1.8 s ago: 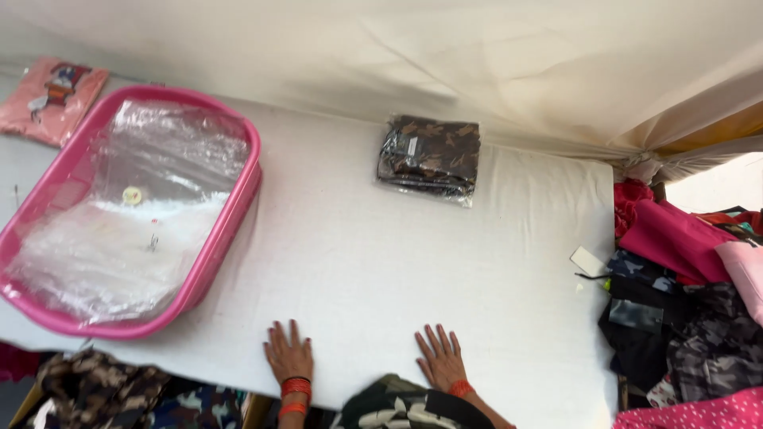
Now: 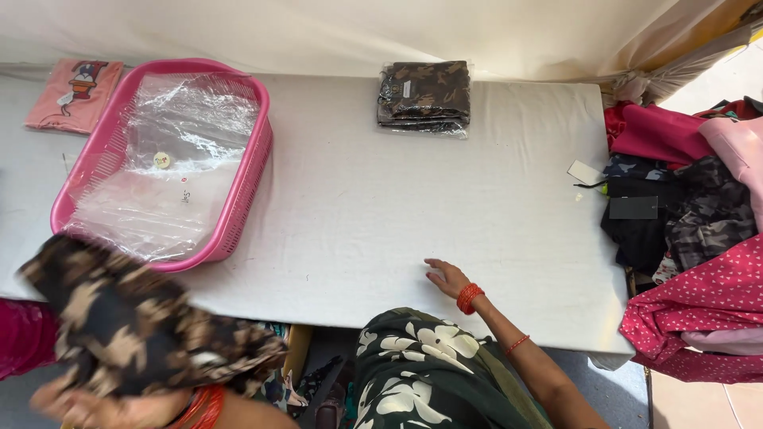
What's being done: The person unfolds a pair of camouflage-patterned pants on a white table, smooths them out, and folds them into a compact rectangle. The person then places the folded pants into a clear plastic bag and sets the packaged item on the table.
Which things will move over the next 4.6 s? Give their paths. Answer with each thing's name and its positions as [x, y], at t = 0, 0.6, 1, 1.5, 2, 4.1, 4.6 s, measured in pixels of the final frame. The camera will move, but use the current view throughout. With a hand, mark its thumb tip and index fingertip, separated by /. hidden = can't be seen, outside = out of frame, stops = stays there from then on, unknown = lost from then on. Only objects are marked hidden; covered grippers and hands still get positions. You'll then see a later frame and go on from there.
brown camouflage pants: [143, 331] [444, 247] [442, 246] [437, 249] [443, 270] [512, 109] [468, 134]
left hand: [153, 382]/[123, 351] [411, 222]/[405, 215] [402, 283]/[419, 251] [393, 248]/[391, 233] [428, 341]/[465, 305] unknown
right hand: [429, 274]/[427, 258] [532, 267]/[517, 264] [467, 245]/[483, 212] [461, 223]/[473, 203] [430, 274]/[394, 244] [642, 68]/[633, 51] [576, 147]/[564, 124]

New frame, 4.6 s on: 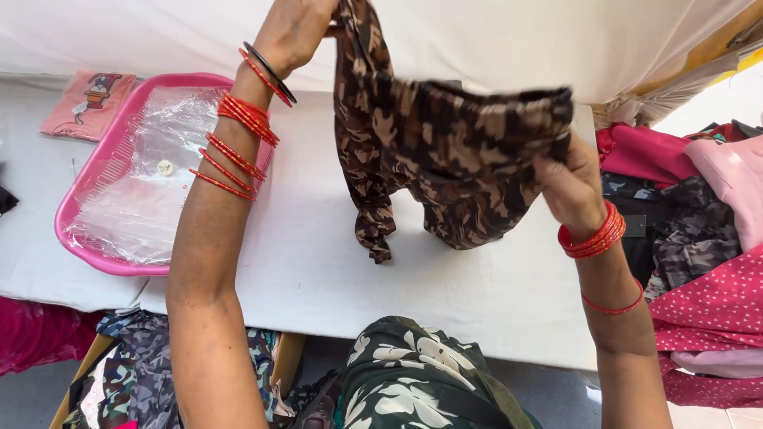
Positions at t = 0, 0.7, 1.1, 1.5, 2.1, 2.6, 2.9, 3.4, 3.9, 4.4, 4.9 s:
brown camouflage pants: [435, 149] [434, 224] [426, 227] [420, 202] [425, 228] [290, 155] [262, 173] [425, 147] [371, 126] [426, 222] [412, 252]
left hand: outside/[331, 22] [424, 179]/[466, 168] [442, 189]/[449, 155] [389, 123]/[399, 125] [371, 201]/[393, 193] [277, 117]/[262, 108] [272, 67]/[260, 56] [276, 5]/outside [242, 9]/outside [278, 248]/[288, 235] [247, 265]/[252, 263]
right hand: [537, 165]/[523, 143] [480, 183]/[480, 170] [460, 181]/[462, 170] [406, 221]/[405, 190] [386, 236]/[390, 217] [395, 278]/[394, 256] [363, 333]/[356, 331] [357, 266]/[359, 247] [451, 237]/[454, 226] [564, 279]/[553, 265] [580, 300]/[577, 296]

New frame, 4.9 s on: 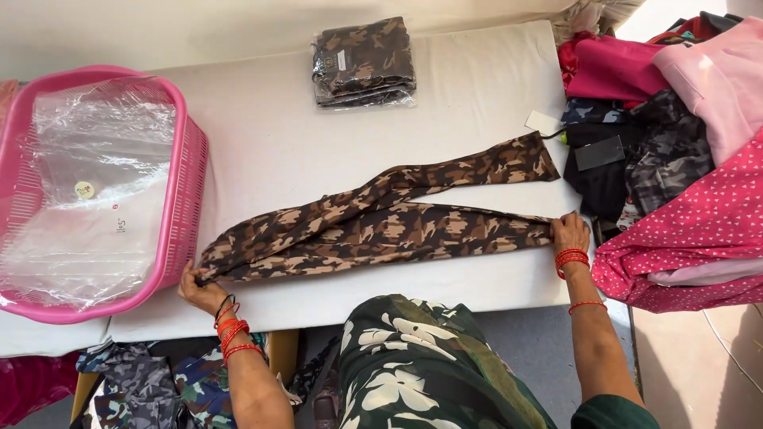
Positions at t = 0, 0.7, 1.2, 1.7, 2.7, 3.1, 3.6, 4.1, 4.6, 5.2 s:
brown camouflage pants: [381, 217] [384, 233] [384, 234] [382, 226] [364, 211] [366, 210] [373, 189] [368, 198] [373, 202] [371, 211]
left hand: [205, 268]/[210, 265] [241, 289]/[231, 284] [309, 255]/[290, 245] [266, 225]/[266, 225] [335, 207]/[324, 185] [315, 178]/[318, 174] [319, 174]/[310, 162] [288, 270]/[270, 253] [259, 272]/[229, 287] [242, 283]/[218, 278]
right hand: [558, 231]/[554, 227] [575, 228]/[574, 215] [539, 205]/[540, 189] [512, 164]/[510, 153] [542, 228]/[552, 215] [564, 207]/[560, 201] [542, 165]/[551, 149] [477, 208]/[481, 187] [544, 201]/[570, 193] [582, 236]/[605, 236]

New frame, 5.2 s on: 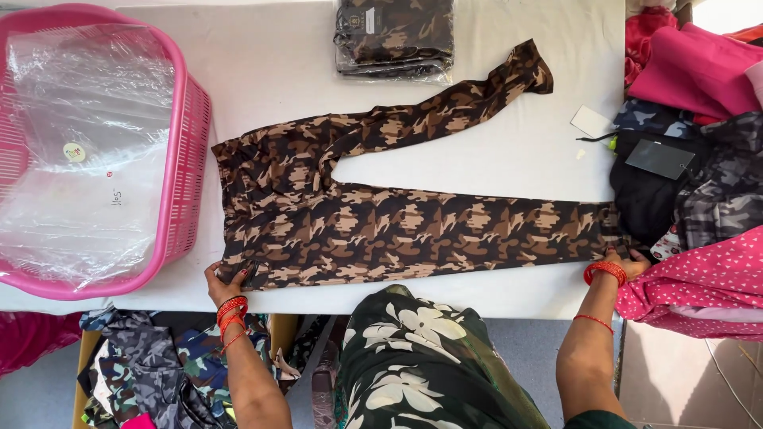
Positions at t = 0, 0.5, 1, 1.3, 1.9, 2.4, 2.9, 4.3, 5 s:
brown camouflage pants: [387, 205] [380, 203] [380, 203] [380, 203] [380, 203] [380, 203] [380, 203] [398, 209] [408, 240]
left hand: [245, 271]/[220, 264] [381, 248]/[365, 224] [311, 230]/[290, 211] [292, 230]/[268, 214] [296, 273]/[274, 256] [325, 272]/[312, 251] [271, 209]/[264, 192] [233, 231]/[236, 221] [236, 280]/[242, 272]
right hand: [611, 245]/[636, 250] [443, 238]/[453, 213] [564, 220]/[581, 200] [594, 224]/[614, 207] [533, 257]/[560, 240] [474, 262]/[483, 235] [572, 159]/[581, 150] [603, 161]/[602, 154] [600, 252]/[603, 242]

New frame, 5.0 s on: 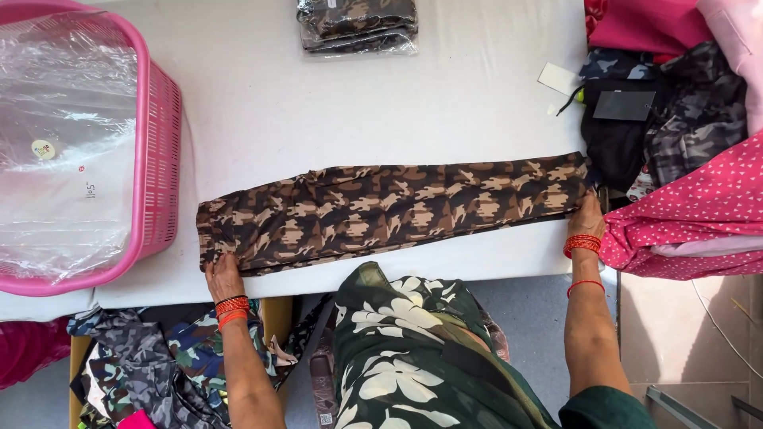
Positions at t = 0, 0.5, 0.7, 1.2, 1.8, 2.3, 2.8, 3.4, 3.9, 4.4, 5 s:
left hand: [227, 266]/[232, 258] [231, 272]/[237, 263] [235, 276]/[244, 266] [304, 187]/[313, 172] [324, 182]/[336, 175] [320, 174]/[330, 172] [313, 166]/[317, 166] [378, 199]/[365, 178] [360, 195]/[344, 170] [370, 227]/[353, 201] [290, 245]/[272, 223]
right hand: [582, 205]/[584, 194] [595, 211]/[590, 202] [592, 216]/[587, 206] [443, 216]/[449, 188] [537, 186]/[548, 164] [536, 187]/[547, 165] [536, 187]/[546, 165] [425, 223]/[428, 194] [574, 176]/[588, 155] [580, 178]/[602, 166] [577, 198]/[609, 190]

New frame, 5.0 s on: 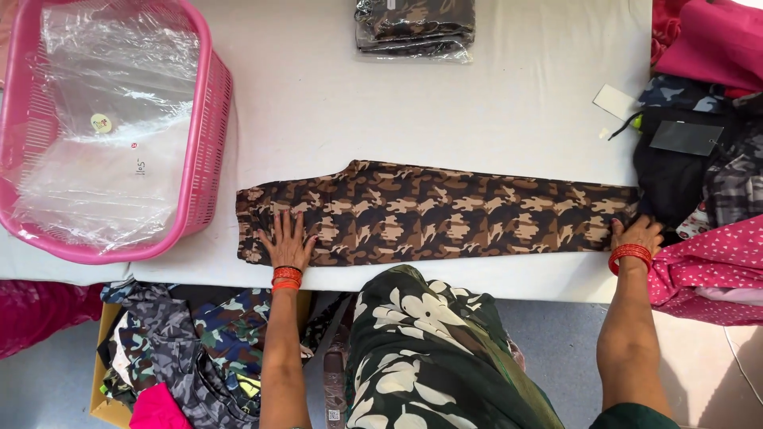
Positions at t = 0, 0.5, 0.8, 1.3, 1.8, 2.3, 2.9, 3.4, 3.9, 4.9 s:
brown camouflage pants: [429, 213] [427, 218] [372, 220] [431, 209] [430, 214] [433, 218] [435, 213] [432, 217] [433, 224] [429, 228]
left hand: [317, 234]/[301, 210] [389, 226]/[386, 213] [381, 201]/[406, 202] [348, 197]/[348, 190] [373, 224]/[365, 207] [367, 263]/[364, 254] [379, 230]/[374, 223] [356, 176]/[356, 154] [359, 178]/[359, 160] [358, 209]/[364, 198]
right hand: [614, 220]/[649, 215] [598, 208]/[608, 212] [433, 219]/[437, 217] [638, 216]/[648, 219] [618, 231]/[628, 232] [625, 197]/[640, 204] [622, 189]/[656, 180] [639, 222]/[655, 196] [477, 227]/[485, 199] [400, 239]/[392, 216]

